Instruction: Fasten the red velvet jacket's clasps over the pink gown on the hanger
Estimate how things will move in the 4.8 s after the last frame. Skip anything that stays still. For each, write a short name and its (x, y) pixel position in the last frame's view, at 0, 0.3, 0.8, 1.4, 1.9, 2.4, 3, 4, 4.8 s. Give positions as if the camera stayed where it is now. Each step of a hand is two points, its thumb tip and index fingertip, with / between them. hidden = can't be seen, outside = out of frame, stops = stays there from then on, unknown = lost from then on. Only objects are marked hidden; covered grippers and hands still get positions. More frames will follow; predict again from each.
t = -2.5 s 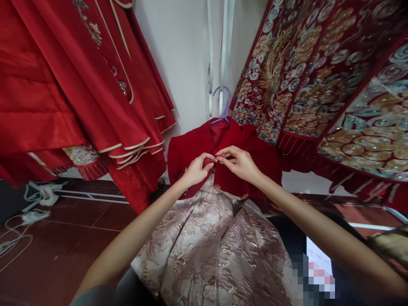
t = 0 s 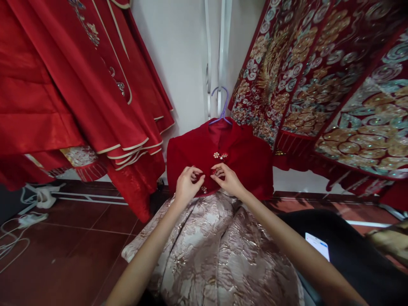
left hand: (203, 177)/(202, 175) (202, 176)/(192, 170) (196, 178)/(190, 170) (193, 174)/(188, 170) (190, 174)/(188, 172) (193, 174)/(191, 170) (194, 172)/(192, 169) (206, 198)/(201, 195) (201, 193)/(199, 191)
right hand: (212, 176)/(213, 170) (210, 170)/(212, 165) (198, 175)/(203, 169) (205, 171)/(205, 169) (198, 173)/(195, 170) (196, 171)/(193, 169) (200, 170)/(198, 168) (212, 198)/(214, 195) (207, 191)/(206, 188)

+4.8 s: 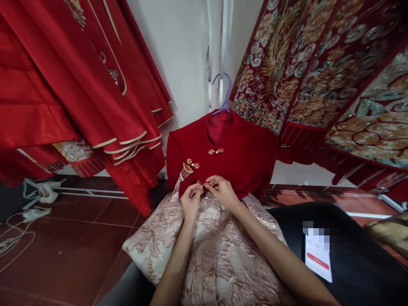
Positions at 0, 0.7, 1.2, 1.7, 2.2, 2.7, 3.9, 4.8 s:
left hand: (201, 188)/(200, 185) (203, 190)/(201, 186) (204, 190)/(202, 187) (198, 192)/(198, 188) (204, 191)/(202, 190) (193, 169)/(194, 168) (219, 155)/(220, 151) (197, 146)/(198, 135)
right hand: (207, 185)/(207, 182) (207, 186)/(206, 183) (207, 186)/(206, 183) (218, 182)/(217, 181) (208, 192)/(208, 188) (216, 195)/(216, 192) (237, 201)/(236, 198) (224, 153)/(244, 125)

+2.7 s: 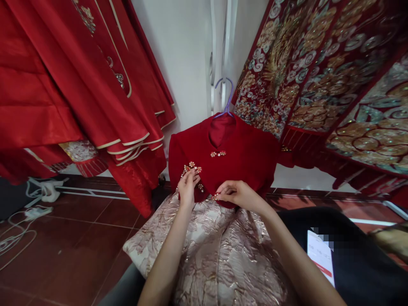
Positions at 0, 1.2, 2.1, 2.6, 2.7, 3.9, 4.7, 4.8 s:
red velvet jacket: (223, 160) (228, 158) (225, 167) (227, 138) (227, 136) (145, 170) (206, 205) (206, 205)
pink brocade gown: (214, 249) (214, 249) (214, 249) (214, 249) (214, 249) (218, 232) (228, 240) (228, 240)
left hand: (194, 171)/(195, 170) (220, 158)/(221, 154) (199, 148)/(200, 137) (175, 127)/(178, 121) (171, 122)/(173, 118) (125, 144)/(136, 145) (188, 136)/(187, 127) (186, 140)/(185, 134)
right hand: (216, 198)/(217, 194) (238, 204)/(236, 201) (226, 155)/(245, 129) (287, 133)/(278, 125) (284, 125)/(276, 116) (258, 130)/(252, 127) (261, 132)/(256, 129) (266, 133)/(260, 130)

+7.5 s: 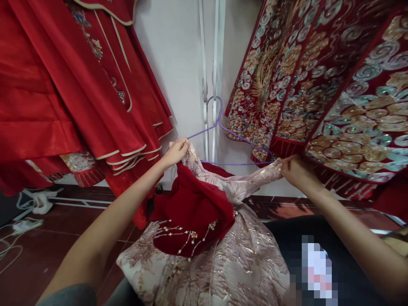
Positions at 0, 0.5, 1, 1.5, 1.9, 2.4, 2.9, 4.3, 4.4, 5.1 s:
red velvet jacket: (193, 214) (193, 214) (193, 214) (193, 214) (193, 214) (193, 214) (193, 214) (193, 214) (191, 219) (174, 192)
pink brocade gown: (219, 251) (219, 251) (218, 251) (217, 251) (218, 252) (218, 253) (217, 253) (217, 252) (217, 253) (213, 239)
left hand: (187, 143)/(187, 149) (187, 144)/(187, 150) (188, 144)/(188, 149) (163, 159)/(165, 161) (165, 156)/(166, 158) (167, 156)/(168, 158) (168, 154)/(170, 156) (190, 163)/(177, 163) (184, 178)/(173, 175) (187, 134)/(186, 137)

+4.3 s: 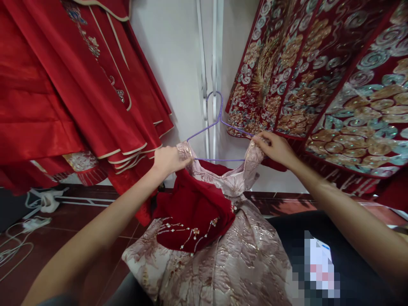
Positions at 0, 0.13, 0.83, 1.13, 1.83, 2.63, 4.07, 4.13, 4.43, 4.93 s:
red velvet jacket: (194, 213) (193, 215) (174, 190) (174, 191) (182, 188) (180, 184) (214, 145) (214, 144) (217, 150) (218, 151)
pink brocade gown: (220, 248) (220, 249) (215, 235) (216, 238) (210, 235) stops
left hand: (191, 161)/(178, 161) (185, 175)/(174, 173) (188, 131)/(187, 135) (197, 129)/(196, 129) (201, 124)/(203, 129) (207, 124)/(212, 127) (153, 132)/(149, 126) (155, 128)/(150, 121) (181, 141)/(176, 143) (185, 136)/(183, 137)
right hand: (254, 140)/(254, 142) (254, 140)/(253, 142) (255, 135)/(252, 138) (255, 138)/(254, 140) (247, 130)/(245, 143) (212, 136)/(217, 135) (286, 119)/(278, 113) (290, 116)/(282, 111) (270, 131)/(282, 133) (276, 151)/(279, 149)

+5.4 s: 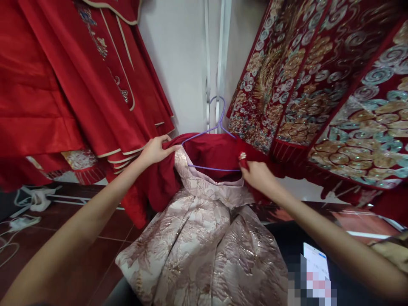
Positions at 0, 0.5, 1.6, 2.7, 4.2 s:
red velvet jacket: (214, 156) (211, 154) (215, 161) (215, 160) (213, 167)
left hand: (180, 147)/(172, 147) (173, 155)/(165, 148) (211, 170)/(211, 165) (219, 168)/(219, 169) (214, 194)/(213, 188)
right hand: (241, 166)/(242, 173) (233, 162)/(239, 147) (221, 165)/(218, 163) (223, 167)/(222, 157) (212, 201)/(217, 193)

